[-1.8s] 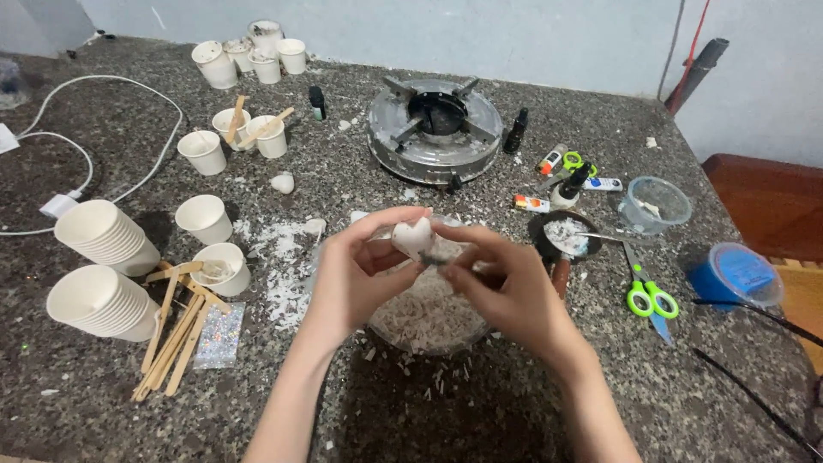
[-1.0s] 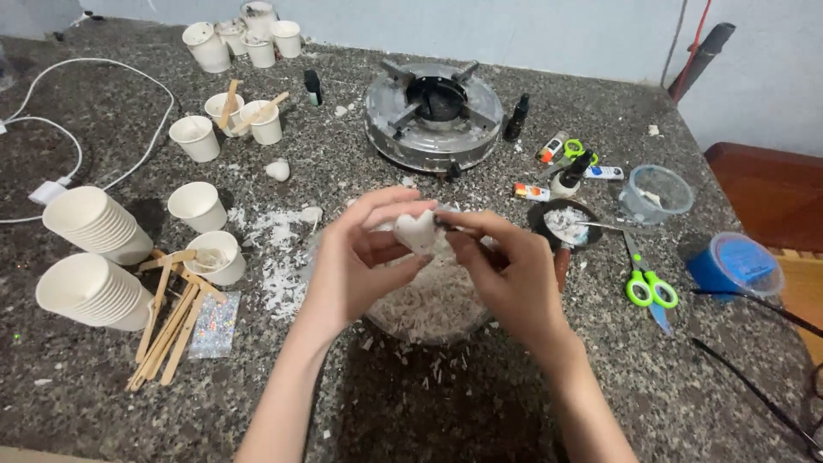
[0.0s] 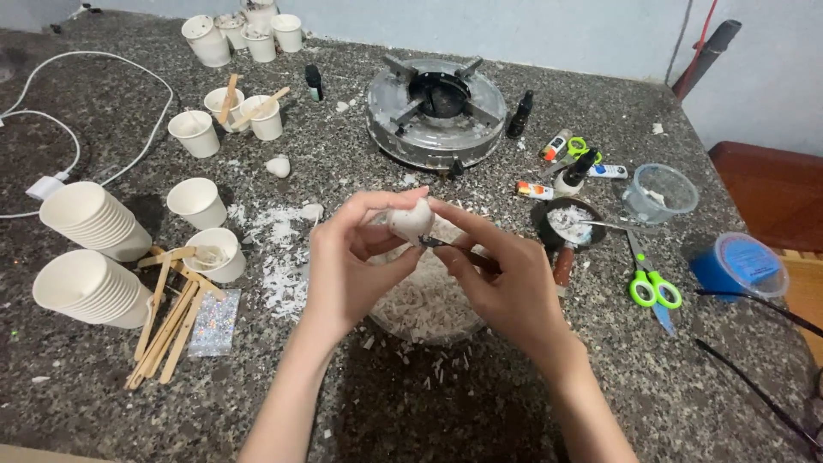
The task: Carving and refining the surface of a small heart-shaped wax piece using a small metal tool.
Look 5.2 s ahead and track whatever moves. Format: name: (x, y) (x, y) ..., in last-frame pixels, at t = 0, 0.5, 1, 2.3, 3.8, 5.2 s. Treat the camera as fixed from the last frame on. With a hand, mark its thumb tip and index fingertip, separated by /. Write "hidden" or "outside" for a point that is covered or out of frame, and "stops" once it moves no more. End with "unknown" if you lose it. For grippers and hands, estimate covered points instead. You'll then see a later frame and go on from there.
white heart-shaped wax piece: (410, 221) (406, 216) (406, 214) (430, 224) (423, 214) (423, 224)
small dark metal carving tool: (453, 250) (442, 245) (439, 236) (459, 217) (437, 227) (453, 222)
left hand: (427, 251)/(416, 200) (429, 247)/(412, 199) (433, 246)/(409, 195) (435, 241)/(434, 203) (428, 233)/(416, 211) (435, 236)/(435, 217)
right hand: (439, 251)/(433, 203) (432, 246)/(425, 205) (441, 241)/(428, 204) (467, 223)/(460, 225) (442, 240)/(438, 239) (462, 233)/(458, 232)

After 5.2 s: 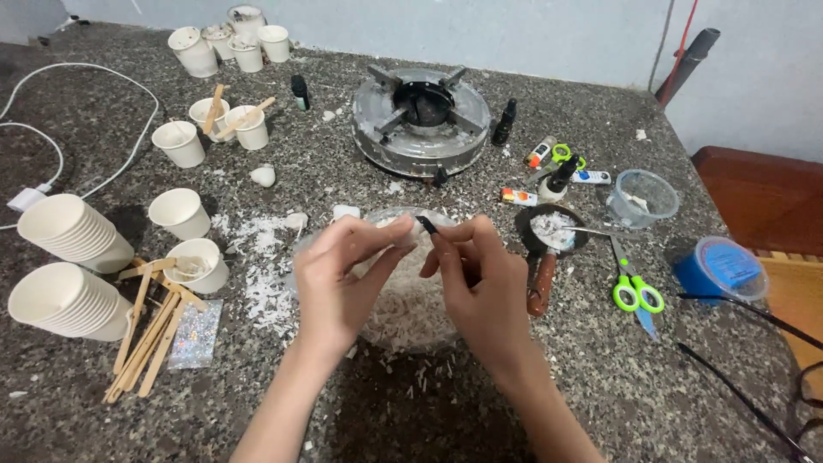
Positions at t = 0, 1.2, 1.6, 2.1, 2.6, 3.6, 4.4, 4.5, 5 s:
small dark metal carving tool: (432, 230) (405, 247) (404, 247) (421, 236) (425, 234) (411, 246) (404, 260) stops
left hand: (415, 244)/(413, 226) (393, 245)/(387, 239) (389, 245)/(382, 254) (394, 239)/(395, 250) (396, 243)/(398, 256) (403, 247)/(398, 251) (393, 244)/(385, 256) (391, 248)/(384, 259) (394, 244)/(391, 258)
right hand: (441, 241)/(436, 240) (409, 262)/(408, 261) (409, 260)/(406, 262) (430, 246)/(422, 249) (435, 245)/(427, 248) (422, 256)/(414, 265) (416, 271)/(411, 271) stops

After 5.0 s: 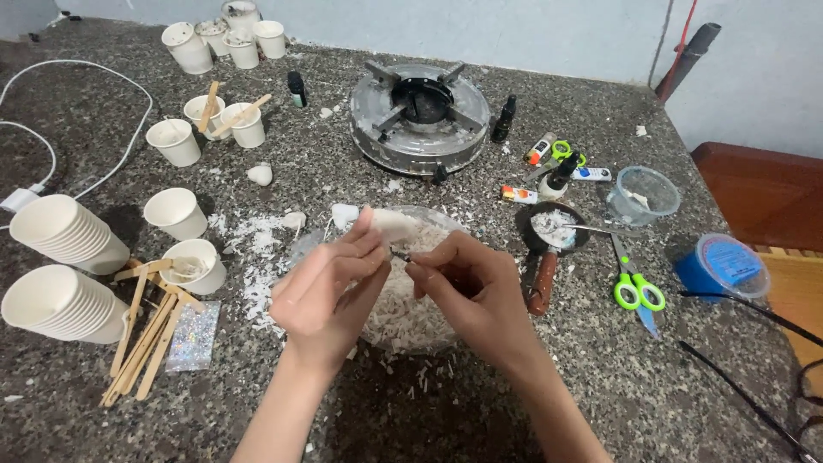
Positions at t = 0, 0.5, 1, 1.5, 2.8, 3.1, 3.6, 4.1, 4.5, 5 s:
white heart-shaped wax piece: (391, 225) (386, 223) (393, 223) (408, 237) (395, 234) (404, 238) (404, 239) (401, 240) stops
small dark metal carving tool: (404, 257) (406, 252) (418, 244) (431, 235) (426, 239) (431, 242) (430, 243) (427, 248) (425, 255) (421, 245)
left hand: (393, 245)/(391, 259) (390, 242)/(386, 255) (396, 244)/(378, 202) (412, 257)/(402, 220) (390, 238)/(385, 203) (399, 245)/(389, 210) (398, 248)/(390, 215) (404, 251)/(393, 219) (400, 250)/(386, 220) (392, 248)/(380, 219)
right hand: (417, 267)/(413, 270) (412, 268)/(410, 266) (448, 237)/(437, 219) (431, 246)/(425, 219) (428, 252)/(418, 216) (437, 254)/(430, 229) (440, 260)/(427, 240) (436, 262)/(425, 246) (435, 268)/(420, 249) (432, 257)/(419, 248)

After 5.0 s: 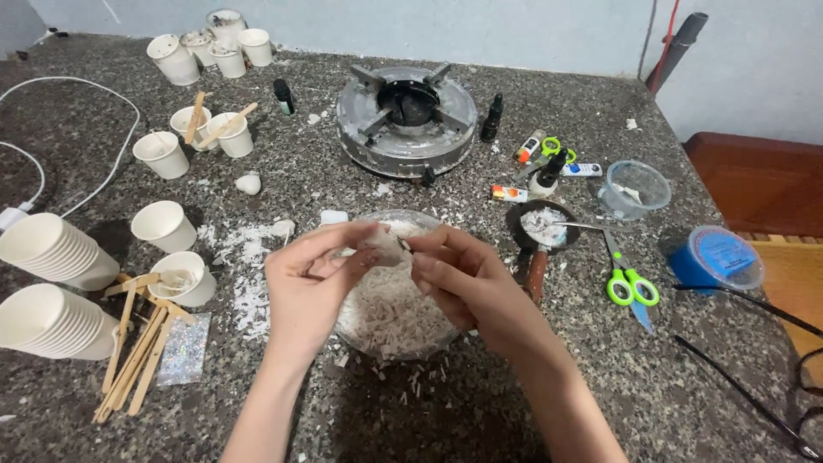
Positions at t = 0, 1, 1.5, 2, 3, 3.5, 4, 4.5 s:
white heart-shaped wax piece: (383, 246) (374, 223) (376, 222) (379, 218) (385, 229) (389, 234) stops
small dark metal carving tool: (408, 248) (445, 218) (421, 230) (407, 244) (415, 246) (415, 236) (413, 238) (409, 249)
left hand: (379, 252)/(365, 224) (387, 258)/(363, 203) (388, 252)/(368, 205) (364, 232)/(366, 216) (387, 254)/(380, 199) (389, 253)/(380, 197) (402, 257)/(389, 207) (406, 269)/(385, 219)
right hand: (419, 260)/(406, 251) (453, 220)/(422, 202) (425, 237)/(413, 220) (410, 258)/(401, 218) (419, 258)/(408, 217) (424, 250)/(410, 218) (424, 254)/(410, 216) (422, 260)/(406, 219)

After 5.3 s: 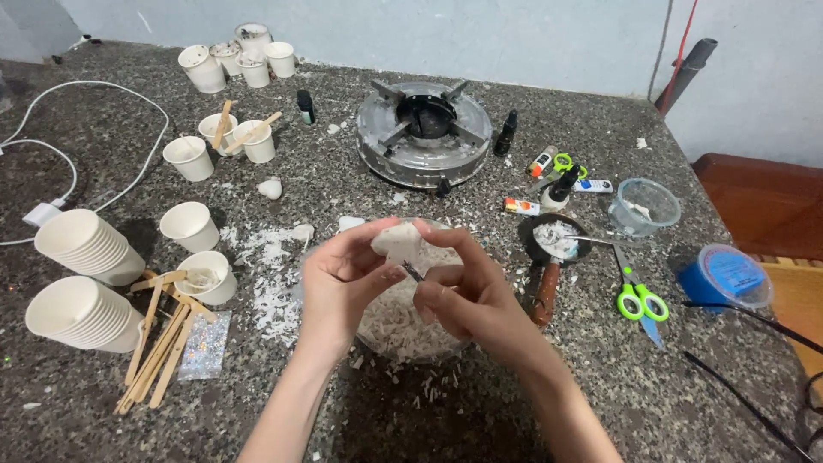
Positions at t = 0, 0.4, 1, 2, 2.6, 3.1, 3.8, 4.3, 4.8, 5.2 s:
white heart-shaped wax piece: (397, 242) (410, 257) (367, 225) (402, 240) (410, 248) (400, 240) (400, 240) (396, 238) (399, 238) (380, 224)
small dark metal carving tool: (414, 274) (435, 251) (437, 236) (420, 268) (433, 245) (419, 270) (417, 267) (416, 269) (436, 244) (434, 240)
left hand: (412, 272)/(392, 223) (422, 287)/(403, 235) (329, 213)/(388, 205) (397, 260)/(406, 218) (412, 254)/(415, 217) (404, 261)/(399, 219) (405, 262)/(400, 220) (404, 262)/(396, 218) (415, 268)/(398, 217) (393, 247)/(372, 201)
right hand: (425, 286)/(414, 235) (440, 263)/(431, 241) (450, 248)/(435, 227) (427, 280)/(411, 228) (441, 256)/(422, 242) (425, 284)/(406, 222) (421, 281)/(407, 225) (419, 285)/(404, 231) (431, 262)/(425, 240) (451, 241)/(428, 246)

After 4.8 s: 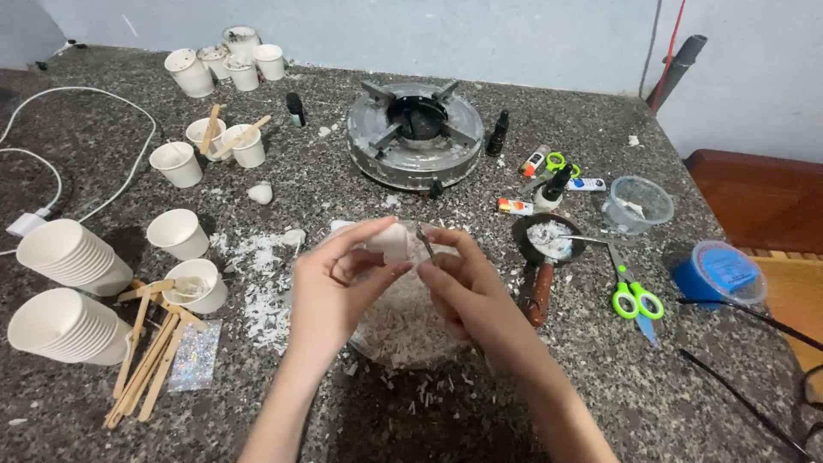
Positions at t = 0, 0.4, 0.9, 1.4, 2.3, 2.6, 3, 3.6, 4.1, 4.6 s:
white heart-shaped wax piece: (391, 242) (370, 227) (391, 232) (394, 242) (389, 241) (395, 248) (387, 238) (389, 236) (359, 224) (369, 232)
small dark metal carving tool: (428, 247) (426, 243) (416, 259) (417, 256) (409, 258) (416, 256) (407, 257) (407, 256) (440, 232) hidden
left hand: (407, 271)/(389, 220) (385, 251)/(362, 204) (406, 273)/(387, 208) (399, 271)/(390, 224) (398, 268)/(386, 224) (404, 277)/(393, 228) (396, 262)/(390, 217) (395, 263)/(389, 217) (327, 220)/(371, 204) (355, 231)/(354, 196)
right hand: (423, 265)/(417, 243) (443, 243)/(420, 249) (420, 273)/(412, 238) (426, 268)/(414, 261) (415, 272)/(409, 270) (422, 270)/(422, 271) (422, 270)/(413, 274) (415, 272)/(412, 277) (456, 241)/(425, 227) (428, 258)/(407, 238)

